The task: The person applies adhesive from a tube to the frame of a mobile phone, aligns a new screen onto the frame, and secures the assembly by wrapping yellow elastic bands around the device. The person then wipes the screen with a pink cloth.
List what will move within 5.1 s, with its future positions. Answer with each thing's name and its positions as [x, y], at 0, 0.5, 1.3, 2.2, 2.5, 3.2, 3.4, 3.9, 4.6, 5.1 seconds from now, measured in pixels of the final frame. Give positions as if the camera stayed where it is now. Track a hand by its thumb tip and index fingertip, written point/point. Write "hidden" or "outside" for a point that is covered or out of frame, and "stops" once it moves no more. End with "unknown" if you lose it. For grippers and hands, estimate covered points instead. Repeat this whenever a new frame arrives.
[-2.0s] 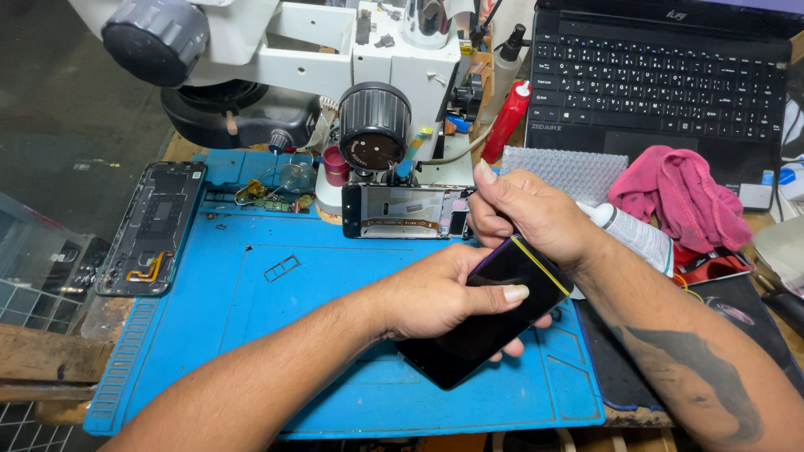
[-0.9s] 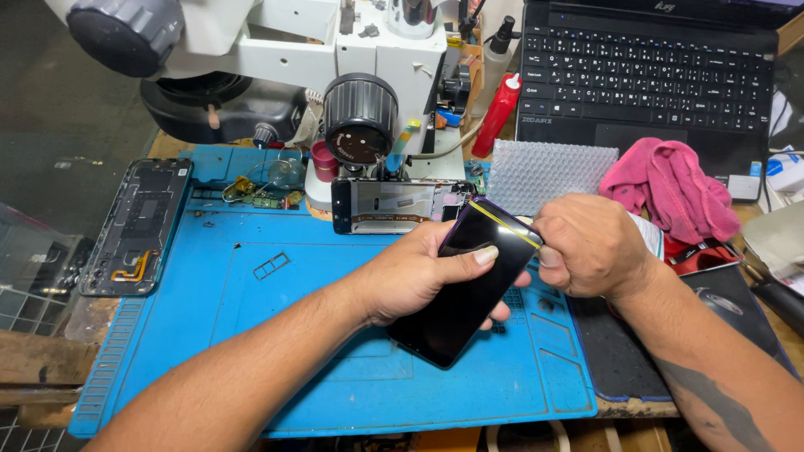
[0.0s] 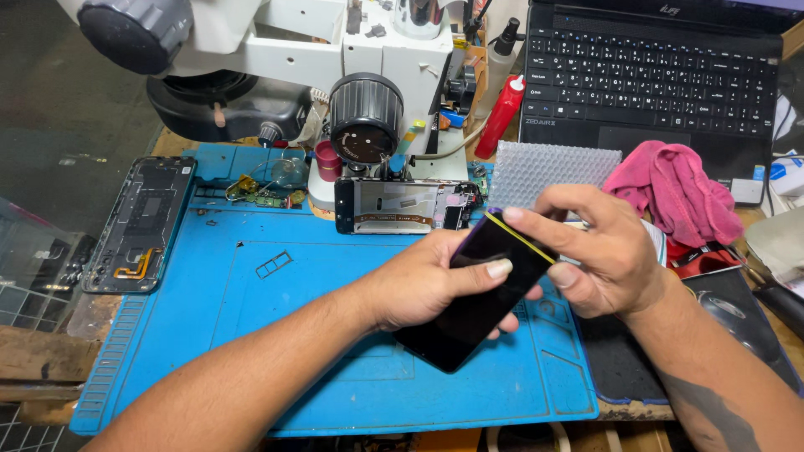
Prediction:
purple smartphone: [475, 290] [464, 261] [478, 213] [485, 285] [481, 285] [482, 293] [491, 293] [500, 299] [487, 277] [466, 266]
yellow rubber band: [520, 237] [493, 197] [414, 198] [460, 349] [457, 350] [456, 360] [462, 364] [463, 368] [458, 349] [436, 333]
left hand: [504, 262]/[530, 267] [482, 224]/[509, 221] [476, 239]/[482, 221] [462, 308]/[469, 282] [458, 310]/[466, 283] [410, 240]/[409, 242] [500, 314]/[467, 222] [524, 280]/[522, 205] [515, 238]/[533, 231] [493, 232]/[518, 203]
right hand: [557, 261]/[521, 211] [582, 269]/[572, 188] [533, 241]/[511, 224] [505, 268]/[494, 247] [500, 266]/[491, 248] [526, 246]/[502, 238] [540, 249]/[513, 245] [546, 257]/[520, 248] [531, 241]/[508, 224] [693, 292]/[693, 273]

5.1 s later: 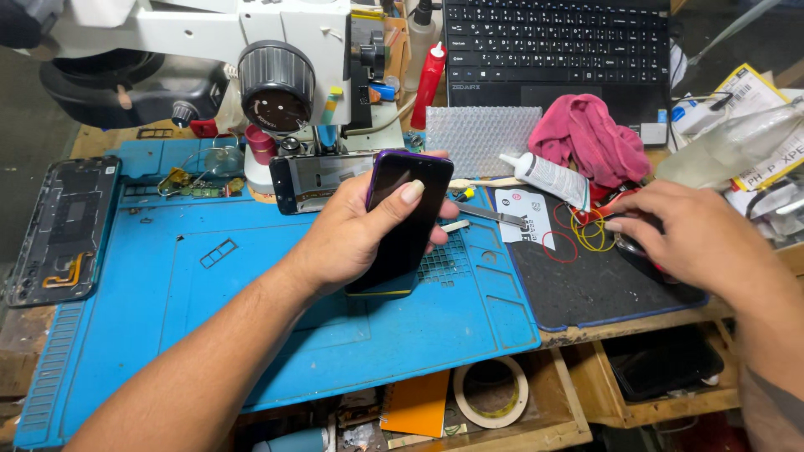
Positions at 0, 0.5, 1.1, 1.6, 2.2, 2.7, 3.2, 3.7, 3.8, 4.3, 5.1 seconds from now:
purple smartphone: [401, 225] [401, 225] [399, 224] [403, 226] [434, 236] [468, 251] [436, 226] [418, 232] [429, 234] [432, 248] [456, 227]
yellow rubber band: [379, 293] [379, 292] [374, 292] [376, 297] [402, 308] [402, 311] [402, 315] [402, 319] [408, 319] [419, 334] [436, 311]
yellow rubber band: [590, 226] [590, 226] [590, 226] [611, 216] [622, 195] [498, 257] [497, 221] [552, 164] [568, 169] [477, 181] [520, 157]
left hand: [418, 186]/[443, 159] [416, 189]/[441, 159] [415, 194]/[445, 162] [421, 195]/[448, 167] [449, 230]/[474, 216] [475, 274]/[499, 257] [453, 225]/[480, 207] [429, 190]/[475, 178] [445, 200]/[487, 183] [469, 202]/[494, 208] [480, 176]/[506, 173]
right hand: [612, 225]/[611, 208] [634, 216]/[642, 213] [615, 244]/[626, 235] [647, 209]/[640, 206] [648, 199]/[637, 165] [500, 319]/[461, 207] [579, 233]/[578, 238] outside/[774, 152] [803, 175]/[735, 126] [731, 336]/[600, 191] [659, 222]/[664, 175]

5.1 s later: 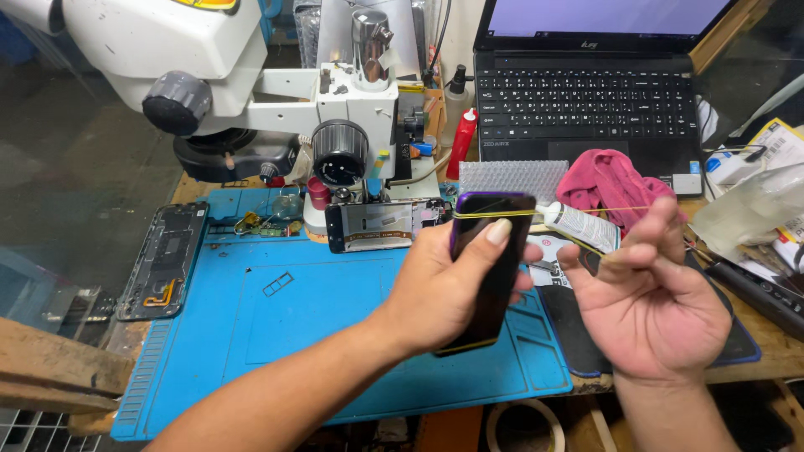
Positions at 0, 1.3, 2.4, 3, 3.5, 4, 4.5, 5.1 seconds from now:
purple smartphone: [482, 272] [438, 314] [436, 321] [436, 320] [426, 287] stops
yellow rubber band: [465, 347] [381, 349] [381, 358] [381, 357] [392, 343] [397, 346] stops
yellow rubber band: [540, 215] [486, 286] [488, 287] [488, 287] [459, 242] [457, 238] stops
left hand: [500, 230]/[527, 228] [481, 295]/[487, 320] [481, 299]/[491, 319] [483, 296]/[491, 318] [424, 223]/[477, 260] [418, 212]/[478, 260] stops
right hand: [675, 273]/[673, 231] [454, 199]/[465, 258] [448, 198]/[472, 255] [451, 192]/[472, 251] [486, 250]/[489, 224] [480, 252]/[481, 234] [481, 248]/[488, 246] [479, 249]/[490, 249]

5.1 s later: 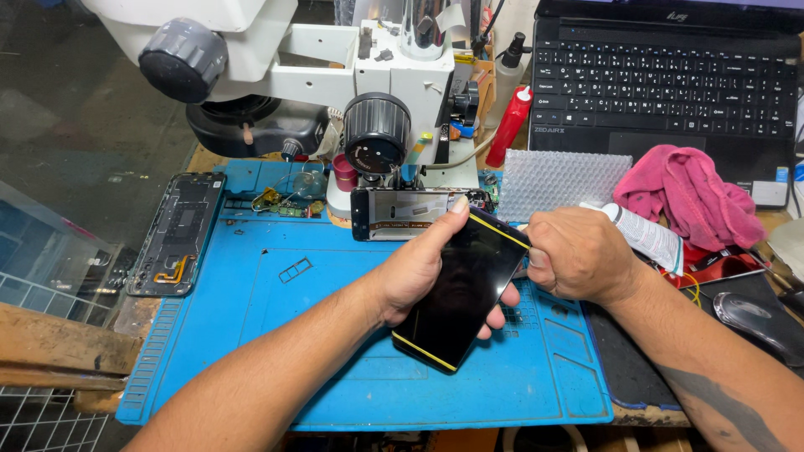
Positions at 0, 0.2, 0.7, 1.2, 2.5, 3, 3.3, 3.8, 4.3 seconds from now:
purple smartphone: [462, 290] [463, 288] [470, 276] [474, 264] [457, 244] [457, 246] [452, 214] [450, 188] [393, 207]
yellow rubber band: [425, 350] [424, 350] [449, 348] [462, 341] [451, 316] [452, 320] [483, 295] [494, 298] [479, 307]
yellow rubber band: [499, 231] [499, 230] [495, 211] [482, 192] [461, 180] [462, 184] [444, 142] [422, 84] [328, 105]
left hand: [459, 198]/[519, 258] [459, 198]/[519, 256] [451, 196]/[517, 235] [426, 176]/[525, 206] [409, 174]/[492, 194] [403, 176]/[493, 195] [391, 187]/[460, 140] [442, 262]/[445, 174] [425, 303]/[398, 170]
right hand: [527, 246]/[541, 246] [529, 244]/[537, 241] [529, 225]/[535, 190] [559, 227]/[558, 197] [505, 270]/[517, 189] [515, 279]/[532, 185] [477, 363]/[511, 222] [502, 284]/[464, 249] [497, 336]/[442, 304]

